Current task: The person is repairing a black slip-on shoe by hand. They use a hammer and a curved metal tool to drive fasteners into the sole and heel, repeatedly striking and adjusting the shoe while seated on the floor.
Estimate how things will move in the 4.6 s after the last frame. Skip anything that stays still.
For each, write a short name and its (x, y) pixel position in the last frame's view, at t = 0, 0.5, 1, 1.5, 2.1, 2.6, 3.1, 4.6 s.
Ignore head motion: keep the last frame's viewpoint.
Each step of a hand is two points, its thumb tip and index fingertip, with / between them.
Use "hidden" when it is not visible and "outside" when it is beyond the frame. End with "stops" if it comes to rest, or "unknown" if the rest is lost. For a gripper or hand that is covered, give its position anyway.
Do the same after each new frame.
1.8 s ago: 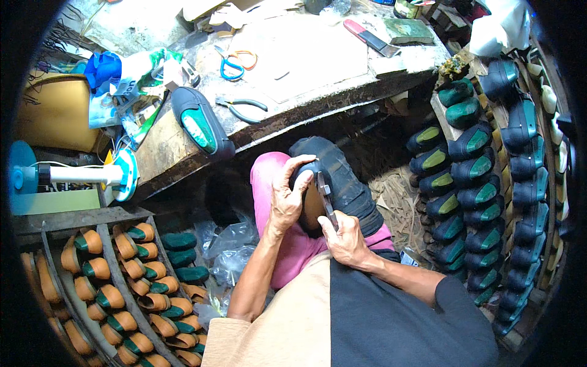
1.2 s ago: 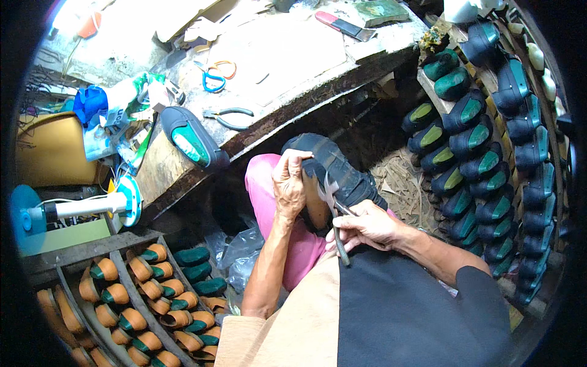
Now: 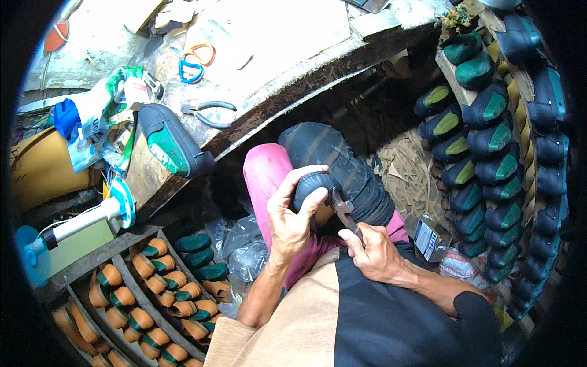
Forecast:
black slip-on shoe on a green last: (316, 200) (314, 194) (315, 197) (313, 187) (314, 190) stops
metal lasting pincers: (347, 216) (345, 215) (376, 226) (308, 30) (277, 14) (320, 91) (341, 127) (328, 181)
left hand: (325, 191)/(320, 171) (329, 174)/(324, 170) (328, 177)/(318, 169) (315, 152)/(302, 143) (312, 152)/(307, 144) (314, 159)/(309, 150) (318, 163)/(312, 149) (317, 164)/(306, 143)
right hand: (342, 234)/(352, 243) (336, 229)/(350, 240) (367, 228)/(373, 250) (312, 44)/(326, 37) (290, 24)/(296, 17) (311, 115)/(315, 123) (320, 152)/(320, 152) (340, 200)/(329, 161)

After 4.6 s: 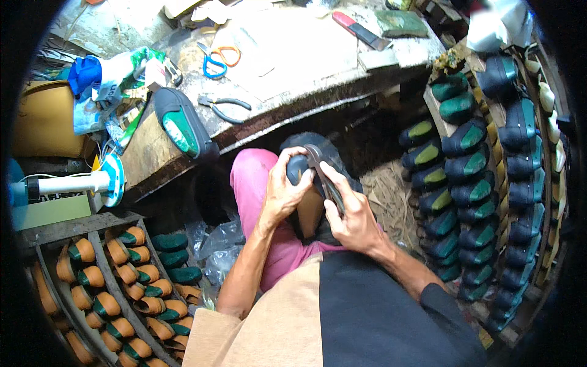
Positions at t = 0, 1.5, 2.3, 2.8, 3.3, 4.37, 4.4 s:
metal lasting pincers: (326, 180) (362, 190) (361, 186) (355, 195) (383, 207) (329, 36) (323, 34)
left hand: (313, 170)/(306, 151) (314, 184)/(266, 155) (315, 180)/(310, 157) (312, 176)/(318, 159) (320, 179)/(320, 165) (303, 155)/(302, 143) (304, 156)/(303, 145)
right hand: (333, 199)/(329, 161) (353, 208)/(352, 212) (353, 205)/(362, 201) (355, 213)/(358, 204) (366, 212)/(375, 233) (320, 64)/(330, 59) (316, 60)/(325, 57)

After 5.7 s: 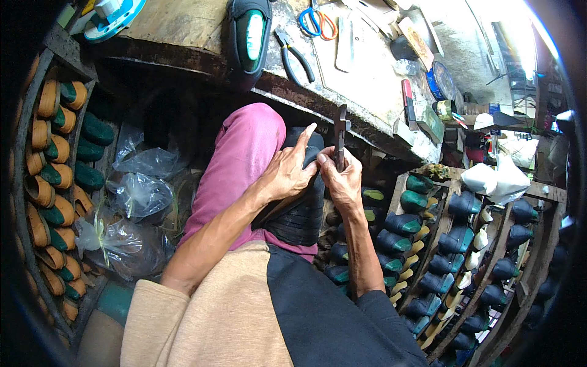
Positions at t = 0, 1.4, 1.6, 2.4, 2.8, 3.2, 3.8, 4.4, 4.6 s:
black slip-on shoe on a green last: (293, 188) (285, 185) (287, 181) (301, 199) (302, 197) (273, 167) (277, 170) (283, 181) (280, 178)
metal lasting pincers: (340, 139) (321, 175) (371, 135) (384, 114) stops
wooden-handled cobbler's hammer: hidden hidden hidden hidden hidden (334, 176) (340, 198) (370, 180) (369, 184)
left hand: (313, 163)/(309, 124) (310, 164)/(304, 122) (303, 177)/(296, 139) (313, 199)/(318, 164) (307, 213)/(303, 162) (293, 176)/(283, 150) (299, 180)/(286, 157) (304, 193)/(289, 162) (307, 177)/(294, 147)
right hand: (319, 155)/(319, 157) (318, 197)/(329, 164) (357, 156)/(373, 128) (348, 161)/(350, 166) (316, 140)/(318, 146) (324, 192)/(321, 200) (346, 214)/(334, 227) (364, 208)/(366, 213) (364, 203)/(365, 211)

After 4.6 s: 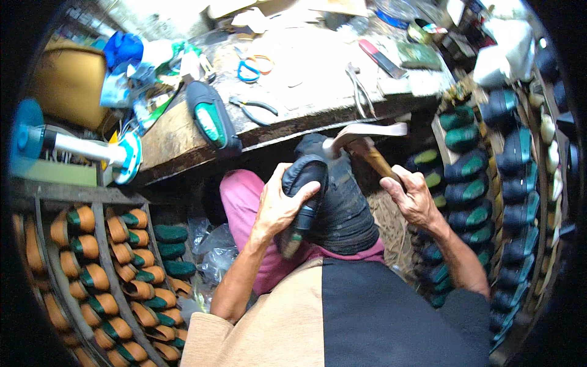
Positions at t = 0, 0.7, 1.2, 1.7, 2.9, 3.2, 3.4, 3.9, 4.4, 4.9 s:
black slip-on shoe on a green last: (301, 202) (311, 213) (312, 215) (302, 215) (307, 188) (310, 192) (310, 193) (304, 194) (298, 199) (305, 190)
wooden-handled cobbler's hammer: (376, 161) (359, 131) (313, 146) (332, 163) (390, 191) (367, 207) (398, 192) (360, 189) (376, 170) (408, 166)
left hand: (319, 189)/(301, 171) (319, 190)/(311, 176) (322, 188)/(314, 175) (303, 192)/(296, 176) (321, 190)/(317, 167) (323, 192)/(318, 171) (325, 192)/(319, 172) (330, 191)/(317, 170) (324, 189)/(309, 168) (321, 205)/(297, 164)
right hand: (380, 182)/(391, 186) (362, 152)/(372, 166) (327, 147)/(343, 134) (333, 179)/(349, 170) (389, 197)/(375, 211) (372, 211)/(361, 226) (390, 204)/(373, 213) (363, 201)/(369, 203) (369, 188)/(377, 194) (405, 174)/(393, 187)

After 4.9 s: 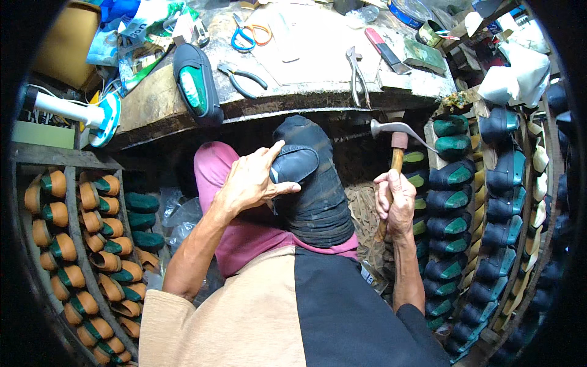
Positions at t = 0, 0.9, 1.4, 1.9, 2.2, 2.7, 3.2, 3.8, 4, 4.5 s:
black slip-on shoe on a green last: (284, 172) (272, 170) (273, 175) (274, 190) (278, 191) (281, 195) (283, 197) (282, 195) (280, 196) (263, 199)
wooden-handled cobbler's hammer: (396, 163) (379, 155) (364, 138) (385, 194) (350, 156) (309, 58) (319, 133) (355, 169) (349, 151) hidden
left hand: (299, 190)/(279, 143) (286, 148)/(280, 149) (272, 152)/(275, 145) (299, 193)/(280, 166) (301, 188)/(286, 170) (284, 173)/(283, 157) (285, 172)/(282, 151) (265, 181)/(271, 167) (274, 195)/(270, 170) (233, 188)/(226, 173)
right hand: (392, 171)/(377, 182) (371, 165)/(366, 161) (346, 154)/(347, 146) (379, 187)/(369, 204) (348, 160)/(349, 177) (301, 70)/(315, 85) (314, 131)/(334, 149) (346, 172)/(353, 176) (345, 151)/(352, 152) (349, 143)/(351, 139)

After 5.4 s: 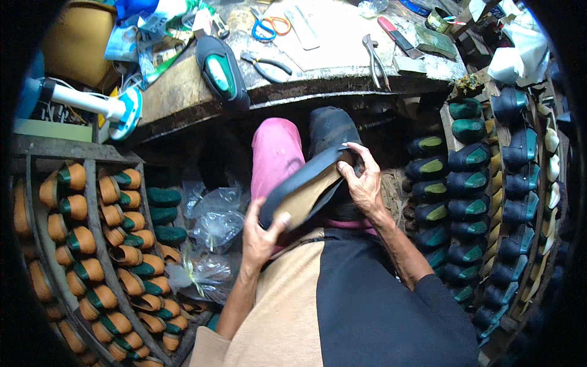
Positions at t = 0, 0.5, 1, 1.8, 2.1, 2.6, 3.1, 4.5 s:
black slip-on shoe on a green last: (307, 191) (314, 157) (301, 155) (310, 190) (316, 193) (325, 188) (336, 144) (302, 167)
metal lasting pincers: (375, 61) (375, 61) (375, 61) (375, 61) (375, 61) (375, 61) (375, 61) (308, 188)
left hand: (289, 213)/(273, 196) (314, 178)/(288, 177) (298, 146)/(285, 121) (317, 225)/(302, 160) (298, 144)/(322, 151) (303, 137)/(327, 153) (331, 176)/(325, 135) (283, 161)/(274, 150)
right hand: (344, 164)/(347, 144) (332, 139)/(342, 121) (309, 148)/(316, 129) (328, 210)/(313, 161) (329, 211)/(318, 166) (327, 202)/(333, 163) (386, 121)/(387, 103) (309, 200)/(298, 203)

